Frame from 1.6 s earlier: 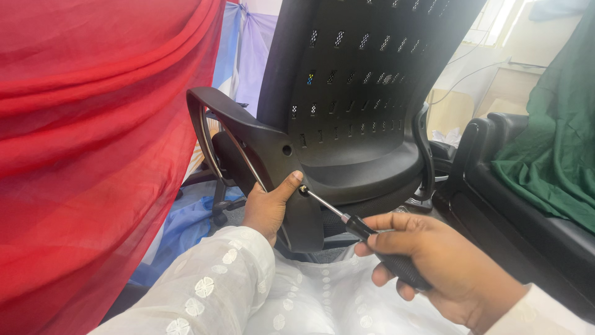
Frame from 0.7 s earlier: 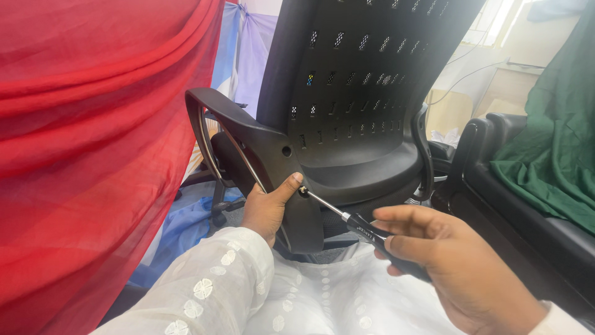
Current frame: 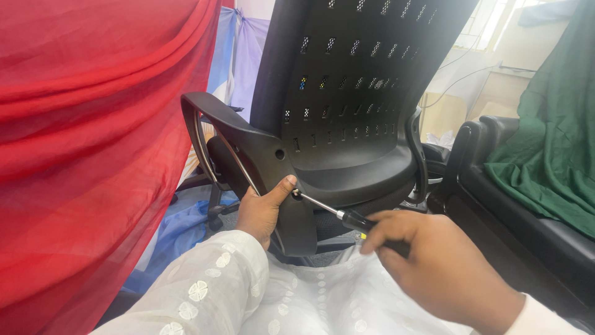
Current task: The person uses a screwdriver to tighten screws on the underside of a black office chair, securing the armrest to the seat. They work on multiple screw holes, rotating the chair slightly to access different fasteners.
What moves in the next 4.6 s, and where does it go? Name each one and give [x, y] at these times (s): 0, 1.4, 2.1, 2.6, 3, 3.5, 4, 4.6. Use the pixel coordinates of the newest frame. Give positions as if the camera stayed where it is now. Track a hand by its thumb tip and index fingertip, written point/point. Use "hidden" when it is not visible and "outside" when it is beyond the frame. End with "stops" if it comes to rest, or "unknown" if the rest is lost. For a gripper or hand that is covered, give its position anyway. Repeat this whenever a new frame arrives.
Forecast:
black-handled screwdriver: [364, 225] [369, 213] [369, 220] [367, 224] [367, 218] [368, 215] [368, 221] [366, 214]
right hand: [380, 253]/[367, 248] [386, 243]/[382, 215] [381, 246]/[382, 224] [391, 229]/[390, 222] [384, 245]/[388, 213] [388, 238]/[390, 217] [400, 229]/[401, 214] [396, 217]/[397, 211]

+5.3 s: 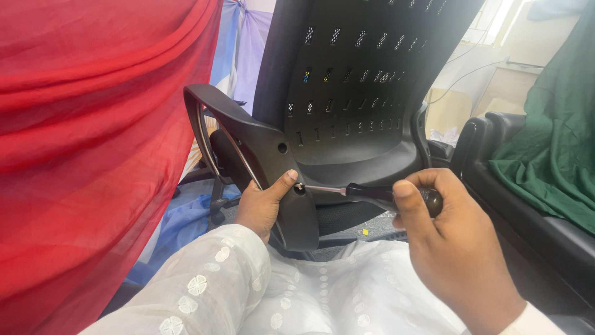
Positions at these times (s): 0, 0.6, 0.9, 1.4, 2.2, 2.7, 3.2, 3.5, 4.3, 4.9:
black-handled screwdriver: [370, 195] [371, 198] [371, 205] [371, 211] [410, 211] [405, 216] [408, 216] [408, 219] stops
left hand: [292, 173]/[280, 176] [292, 172]/[281, 176] [292, 173]/[280, 176] [292, 174]/[281, 176] [301, 193]/[309, 184] [306, 188]/[296, 191] [304, 189]/[305, 183] [302, 191]/[298, 192] [304, 189]/[295, 189] [305, 188]/[301, 192]
right hand: [401, 193]/[405, 194] [389, 205]/[417, 169] [394, 223]/[399, 206] [400, 220]/[411, 207] [473, 218]/[449, 220] [465, 219]/[444, 222] [469, 218]/[445, 223] [468, 220]/[443, 224] [466, 225]/[445, 231] [465, 225]/[445, 230]

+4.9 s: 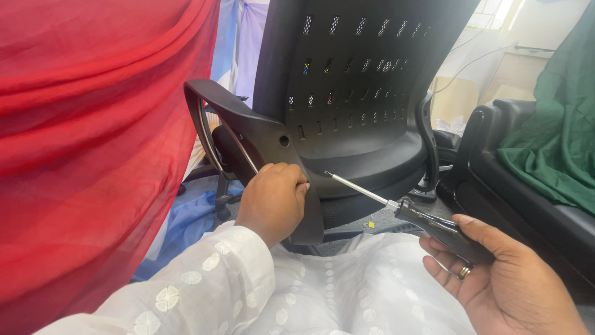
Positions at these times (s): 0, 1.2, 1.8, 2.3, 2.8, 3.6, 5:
black-handled screwdriver: [410, 214] [415, 217] [425, 227] [457, 205] [454, 228] [383, 231] [337, 193]
black office chair: [342, 123] [342, 123] [340, 123] [329, 120] [297, 116] [292, 108] [292, 108]
left hand: [305, 183]/[302, 187] [250, 148]/[265, 158] [359, 196]/[338, 188] [286, 190]/[286, 185] [243, 167]/[253, 189] [385, 254]/[363, 232] [326, 189]/[324, 196]
right hand: [469, 216]/[449, 222] [472, 221]/[453, 225] [482, 222]/[467, 228] [511, 219]/[481, 225] [444, 246]/[423, 231] [392, 204]/[352, 216] [411, 120]/[410, 136]

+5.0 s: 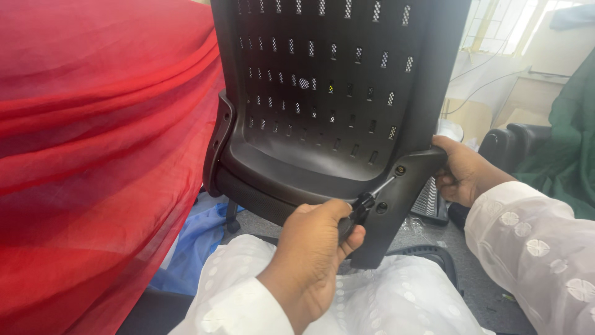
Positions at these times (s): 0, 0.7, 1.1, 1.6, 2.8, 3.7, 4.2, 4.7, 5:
black-handled screwdriver: [360, 208] [382, 195] [386, 193] [385, 193] [388, 184] [374, 188] [367, 190] [372, 185] [385, 181]
left hand: [349, 204]/[346, 211] [388, 210]/[370, 195] [397, 215]/[381, 191] [390, 212]/[380, 188] [390, 211]/[380, 190] [381, 195]/[375, 189] [360, 180]/[361, 194] [374, 195]/[361, 190] [362, 231]/[366, 212]

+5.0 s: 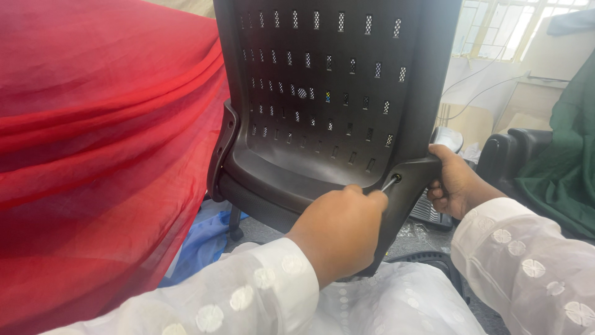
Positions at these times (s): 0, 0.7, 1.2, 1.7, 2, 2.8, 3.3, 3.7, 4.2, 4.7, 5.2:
black-handled screwdriver: [382, 190] [371, 195] [369, 197] [367, 199] [362, 190] [365, 193] [366, 180] [379, 184] [371, 189] [369, 186] [366, 182]
left hand: [361, 239]/[364, 220] [369, 213]/[361, 206] [371, 227]/[370, 203] [359, 208]/[356, 205] [357, 200]/[351, 187] [360, 185]/[362, 193] [364, 187]/[359, 171] [368, 165]/[364, 190] [365, 201]/[348, 179] [375, 198]/[339, 177] [353, 182]/[334, 177]

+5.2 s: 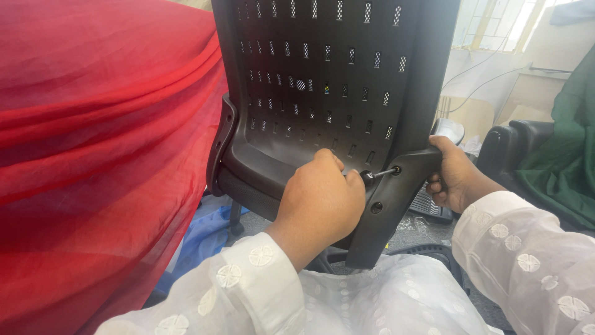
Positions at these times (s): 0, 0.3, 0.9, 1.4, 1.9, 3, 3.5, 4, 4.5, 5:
black-handled screwdriver: [365, 177] [363, 182] [371, 179] [369, 183] [368, 175] [353, 176] [362, 179] stops
left hand: [352, 177]/[333, 173] [368, 202]/[333, 168] [364, 183]/[346, 168] [370, 211]/[363, 178] [357, 159]/[347, 176] [376, 175]/[338, 167] [363, 187]/[347, 172] [366, 202]/[343, 162] [359, 181]/[346, 169] [364, 207]/[338, 172]

